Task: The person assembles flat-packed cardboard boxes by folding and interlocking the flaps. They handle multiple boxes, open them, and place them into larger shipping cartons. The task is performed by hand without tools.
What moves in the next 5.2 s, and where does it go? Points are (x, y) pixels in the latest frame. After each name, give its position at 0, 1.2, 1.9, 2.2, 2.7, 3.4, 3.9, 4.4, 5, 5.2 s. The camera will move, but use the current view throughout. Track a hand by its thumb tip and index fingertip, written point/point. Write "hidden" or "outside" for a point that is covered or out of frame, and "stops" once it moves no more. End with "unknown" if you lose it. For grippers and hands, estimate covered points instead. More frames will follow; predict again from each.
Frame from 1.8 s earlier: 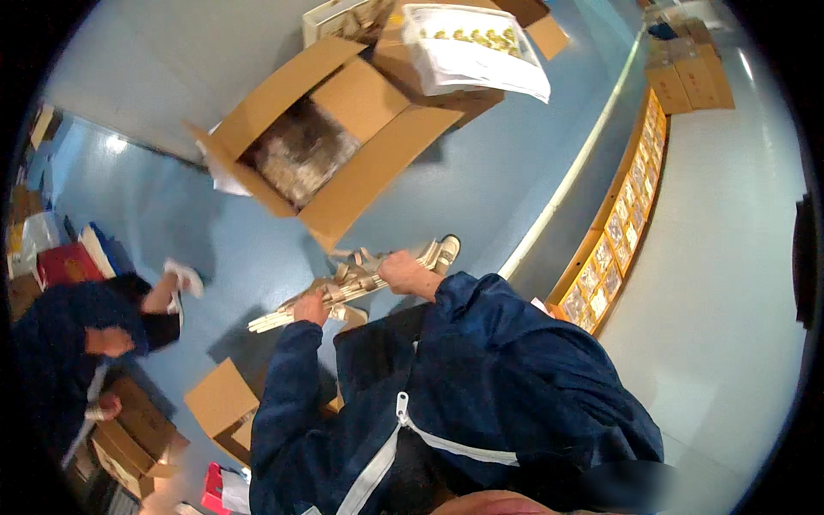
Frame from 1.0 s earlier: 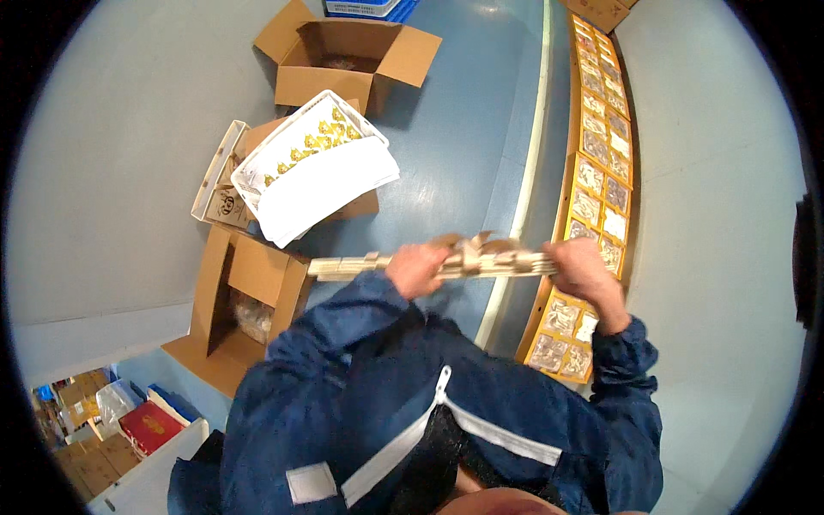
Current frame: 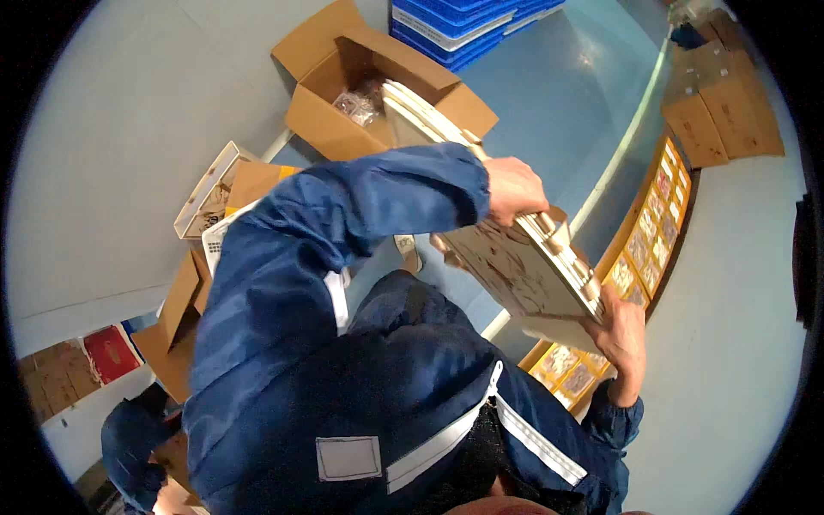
stack of flat printed cream gift boxes: (500, 234) (556, 165) (493, 54) (481, 66) (456, 66) stops
brown cardboard shipping carton: (354, 97) (376, 106) (388, 89) (404, 76) (406, 90) (366, 118) (369, 130) (358, 112) (350, 109) (342, 101)
left hand: (513, 216)/(531, 209) (409, 98)/(409, 107) (418, 101)/(417, 104) (470, 80)/(445, 78) (483, 71)/(465, 62) (347, 182)/(334, 187) (362, 224)/(368, 218) (413, 181)/(385, 167) (309, 127)/(292, 120) (257, 76)/(236, 71)
right hand: (589, 322)/(604, 302) (579, 228)/(586, 218) (537, 103)/(538, 92) (536, 102)/(536, 91) (481, 156)/(482, 156) (422, 117)/(414, 106) (451, 120)/(436, 111) (439, 130)/(419, 123) (396, 146)/(373, 138) (399, 144)/(378, 135)

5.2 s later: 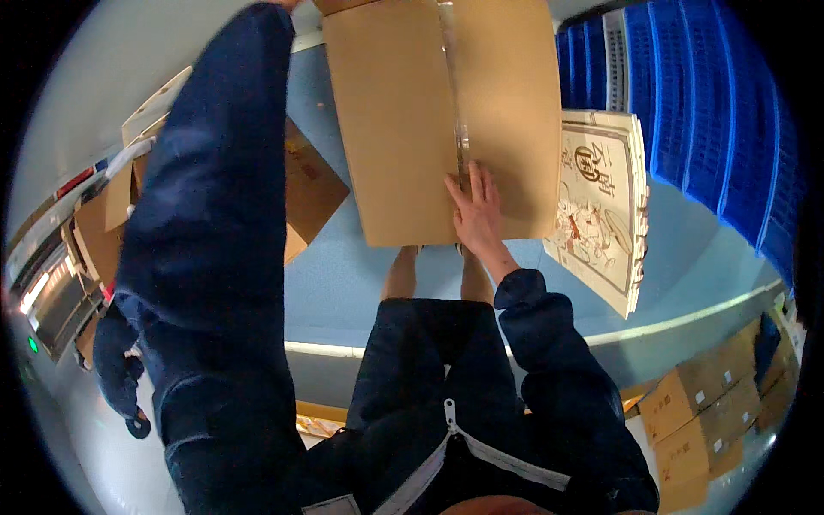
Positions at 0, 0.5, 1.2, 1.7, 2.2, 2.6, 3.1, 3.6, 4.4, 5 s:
stack of flat printed cream gift boxes: (599, 206) (599, 206) (590, 221) (702, 258) (373, 202) (470, 162) outside stops
brown cardboard shipping carton: (448, 122) (464, 129) (454, 133) (448, 123) (351, 49) stops
printed cream folding gift box: hidden hidden hidden hidden hidden (478, 164) (479, 170) (514, 157) (579, 278) (485, 230)
left hand: outside (413, 124)/(419, 74) (426, 141)/(421, 89) (417, 117)/(405, 86) (321, 183)/(309, 164) (346, 164)/(318, 140) (347, 184)/(323, 177) (303, 158)/(261, 141) (380, 370)/(388, 349) (346, 305)/(381, 226)
right hand: (463, 211)/(452, 178) (482, 212)/(486, 181) (595, 252)/(606, 244) (683, 394)/(714, 370) (485, 272)/(494, 248) (559, 244)/(561, 245) (576, 220)/(575, 222) (652, 247)/(652, 229) (723, 232)/(722, 187) (719, 152)/(716, 134)

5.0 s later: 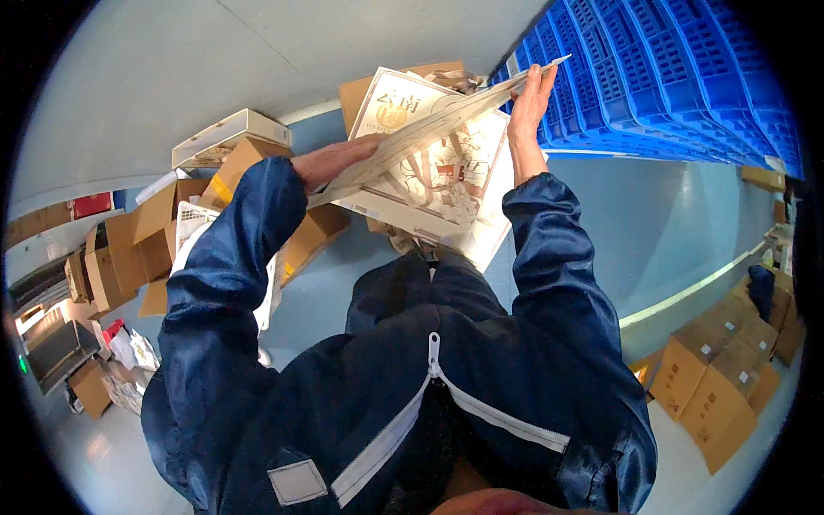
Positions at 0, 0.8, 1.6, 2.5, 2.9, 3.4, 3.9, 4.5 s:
printed cream folding gift box: (431, 131) (447, 120) (447, 137) (456, 132) (419, 149) (433, 168) (435, 157) (443, 160)
left hand: (377, 145)/(388, 138) (387, 141)/(385, 136) (372, 120)/(379, 99) (333, 187)/(315, 185) (307, 194)/(273, 199) (310, 196)/(309, 188) (292, 220)/(295, 188) (313, 210)/(303, 165)
right hand: (532, 68)/(550, 69) (534, 73)/(568, 73) (561, 100)/(563, 80) (570, 97)/(585, 84) (569, 111)/(569, 107) (569, 145)/(567, 138) (569, 126)/(565, 126) (558, 121)/(541, 106)

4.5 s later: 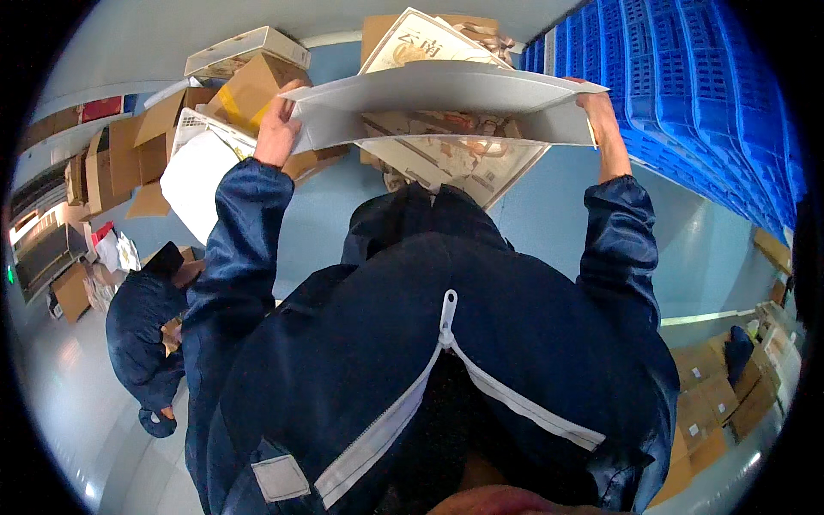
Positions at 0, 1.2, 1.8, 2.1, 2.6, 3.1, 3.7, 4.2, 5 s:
printed cream folding gift box: (444, 103) (464, 126) (427, 131) (404, 124) (383, 116) (380, 109) (387, 109) (375, 123) (396, 113)
left hand: (300, 125)/(301, 81) (334, 125)/(361, 96) (363, 122)/(385, 105) (371, 122)/(389, 103) (340, 115)/(330, 84) (312, 138)/(293, 104) (328, 123)/(310, 83) (321, 132)/(316, 102) (343, 129)/(327, 84)
right hand: (580, 101)/(566, 81) (583, 130)/(575, 98) (468, 113)/(454, 91) (431, 111)/(417, 86) (404, 117)/(379, 74) (403, 107)/(380, 66) (422, 98)/(372, 78) (423, 106)/(377, 101) (399, 120)/(369, 101)

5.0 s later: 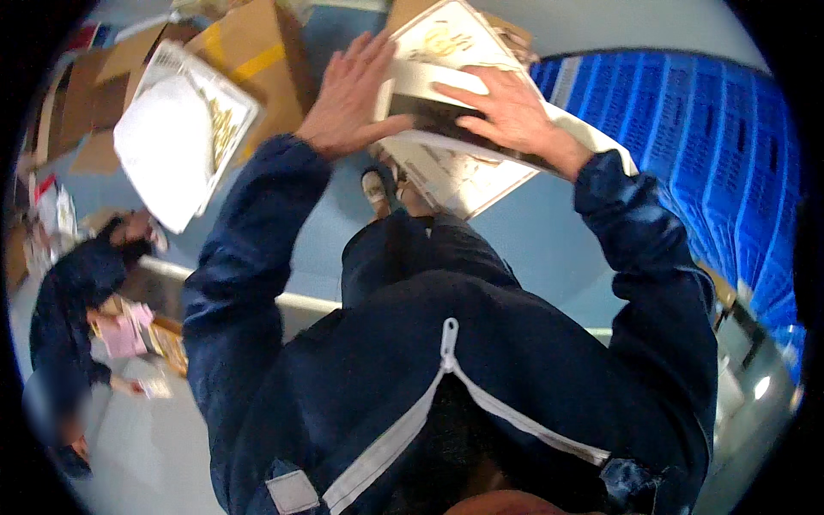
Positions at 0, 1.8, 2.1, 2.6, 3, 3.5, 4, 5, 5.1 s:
printed cream folding gift box: (470, 113) (524, 143) (520, 149) (526, 149) (514, 143) (514, 151) (512, 142) (494, 142) (496, 142)
left hand: (404, 112)/(397, 51) (407, 107)/(423, 64) (403, 111)/(423, 69) (408, 109)/(425, 65) (402, 87)/(410, 72) (409, 145)/(414, 95) (415, 126)/(411, 71) (415, 164)/(437, 121) (416, 166)/(439, 125)
right hand: (463, 119)/(438, 88) (606, 175)/(629, 154) (616, 196)/(626, 170) (616, 192)/(604, 175) (606, 197)/(607, 182) (606, 176)/(611, 174) (594, 181)/(615, 157) (550, 184)/(563, 150) (551, 186)/(565, 153)

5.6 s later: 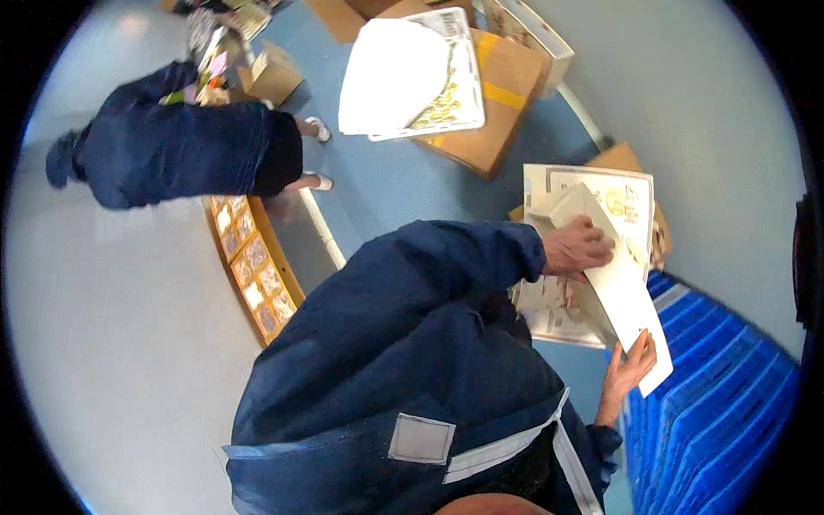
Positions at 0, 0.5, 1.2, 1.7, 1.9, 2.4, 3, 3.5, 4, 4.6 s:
printed cream folding gift box: (610, 283) (613, 293) (616, 286) (614, 296) (617, 294) (621, 309) (621, 305) (619, 304) (615, 303) (622, 314)
left hand: (579, 282)/(609, 260) (578, 281)/(592, 260) (567, 261)/(604, 223) (564, 264)/(611, 224) (565, 261)/(612, 220) (586, 254)/(608, 225) (613, 356)/(642, 345) (615, 359)/(647, 354) (614, 364)/(645, 350) (615, 351)/(658, 314)
right hand: (622, 345)/(646, 330) (615, 345)/(635, 330) (620, 355)/(642, 343) (628, 358)/(649, 349) (654, 382)/(672, 382) (656, 362)/(678, 351) (650, 359)/(667, 347) (648, 355)/(665, 345) (645, 354)/(663, 344) (635, 378)/(653, 367)

